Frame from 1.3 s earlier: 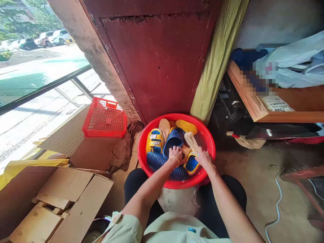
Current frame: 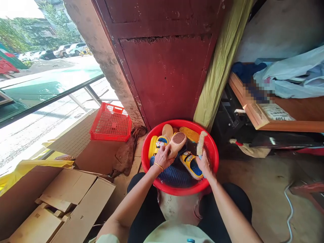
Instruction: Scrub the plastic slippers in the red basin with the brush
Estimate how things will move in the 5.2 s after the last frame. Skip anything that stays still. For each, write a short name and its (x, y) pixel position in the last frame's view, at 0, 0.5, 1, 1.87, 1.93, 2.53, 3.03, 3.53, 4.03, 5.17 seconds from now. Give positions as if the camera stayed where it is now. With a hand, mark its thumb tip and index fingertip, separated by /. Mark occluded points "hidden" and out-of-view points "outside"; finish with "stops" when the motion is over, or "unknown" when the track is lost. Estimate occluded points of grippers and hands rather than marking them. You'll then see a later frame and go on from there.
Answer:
scrub brush with blue handle: (201, 144) (183, 140) (184, 142) (187, 145) (183, 149) (178, 146) (195, 143) (187, 146) (176, 137) (182, 138)
beige flip-flop: (176, 144) (177, 148) (179, 150) (178, 151) (178, 150) (181, 147) (177, 147) (173, 149) stops
left hand: (173, 160)/(171, 145) (175, 164)/(175, 151) (175, 167)/(173, 152) (175, 167)/(173, 152) (175, 167)/(173, 152) (176, 166)/(173, 152) (175, 162)/(172, 151) (166, 150)/(172, 151) (174, 157)/(171, 150) (168, 151)/(171, 153)
right hand: (197, 156)/(201, 147) (188, 150)/(184, 143) unknown

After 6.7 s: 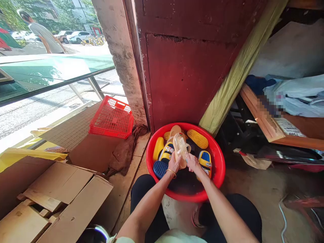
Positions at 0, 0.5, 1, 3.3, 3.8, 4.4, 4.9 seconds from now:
scrub brush with blue handle: (182, 146) (186, 163) (181, 159) (182, 153) (194, 153) (205, 157) (215, 149)
beige flip-flop: (179, 150) (178, 146) (176, 142) (181, 148) (181, 151) (166, 143) (161, 143)
left hand: (180, 155)/(177, 151) (174, 151)/(175, 149) (174, 151)/(175, 149) (178, 162)/(176, 150) (178, 159)/(175, 150) (163, 151)/(160, 143) (173, 155)/(169, 146)
right hand: (185, 153)/(183, 160) (190, 167)/(190, 174) (186, 168)/(186, 173) (188, 162)/(187, 159) (199, 162)/(199, 163) (203, 168)/(206, 163) (207, 157)/(210, 157)

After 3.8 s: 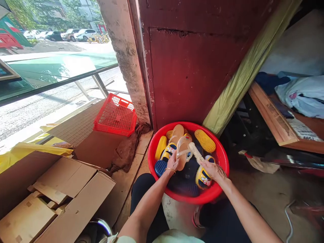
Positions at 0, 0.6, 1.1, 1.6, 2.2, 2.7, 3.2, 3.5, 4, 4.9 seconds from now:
scrub brush with blue handle: (196, 153) (208, 158) (219, 150) (198, 146) (185, 150) (191, 148) (203, 161) (185, 151) (188, 156) (195, 153)
beige flip-flop: (183, 151) (167, 143) (162, 143) stops
yellow and blue cartoon slipper: (205, 173) (205, 173) (209, 167) (187, 154) (194, 158) (188, 161) (184, 159) (182, 162) (183, 163) (187, 158)
left hand: (180, 159)/(177, 150) (164, 151)/(162, 143) (175, 155)/(171, 145) (182, 154)/(178, 148) (185, 157)/(185, 154) (185, 159)/(186, 155) (178, 151)/(177, 148) (176, 149)/(177, 147) (178, 151)/(178, 149) (180, 152)/(181, 148)
right hand: (201, 163)/(202, 164) (205, 169)/(208, 164) (210, 158)/(213, 158) (194, 159)/(198, 153) (187, 165)/(187, 152) (192, 163)/(191, 152) (205, 176)/(204, 164) (194, 170)/(189, 159) (198, 175)/(192, 166) (191, 160)/(199, 152)

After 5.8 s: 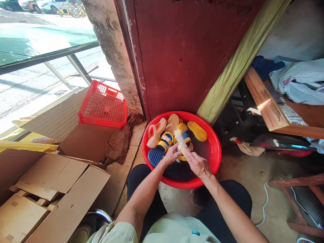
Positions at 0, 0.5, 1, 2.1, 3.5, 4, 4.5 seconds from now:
scrub brush with blue handle: (181, 142) (193, 138) hidden (182, 141) (186, 157) (181, 151) (186, 161)
yellow and blue cartoon slipper: (185, 146) (184, 149) (180, 147) (179, 148) (173, 142) (177, 143) (172, 143)
left hand: (186, 152)/(185, 147) (185, 154)/(185, 145) (179, 146)/(176, 141) (181, 148)/(179, 145) (165, 131)/(171, 132) (167, 131)/(175, 133) unknown
right hand: (189, 156)/(187, 147) (194, 152)/(194, 143) unknown

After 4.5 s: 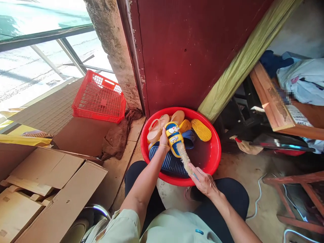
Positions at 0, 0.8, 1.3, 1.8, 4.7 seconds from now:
scrub brush with blue handle: (185, 159) (197, 131) (198, 129) (208, 121) (207, 131)
yellow and blue cartoon slipper: (174, 139) (169, 139) (193, 156) stops
right hand: (191, 174)/(186, 162) (193, 144)/(199, 134) (195, 145)/(199, 132) (199, 138)/(209, 126) (207, 149)/(212, 136)

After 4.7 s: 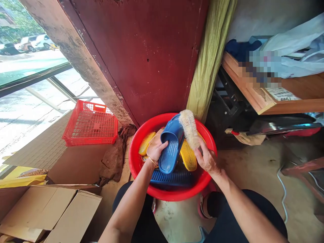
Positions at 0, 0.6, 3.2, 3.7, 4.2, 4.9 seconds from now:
scrub brush with blue handle: (190, 130) (199, 125) (192, 142) (195, 137) (189, 148) (188, 146)
dark blue slide slipper: (171, 144) (173, 147) (172, 148) (172, 140) (149, 136) (148, 138)
left hand: (168, 141)/(171, 142) (169, 147)/(170, 138) (166, 150)/(164, 144) (163, 148)/(163, 137) (147, 144)/(141, 132) (154, 152)/(146, 141)
right hand: (195, 150)/(197, 135) (200, 142)/(201, 130) (197, 151)/(194, 147) (195, 153)/(199, 141) (188, 161)/(196, 147) (190, 164)/(194, 147)

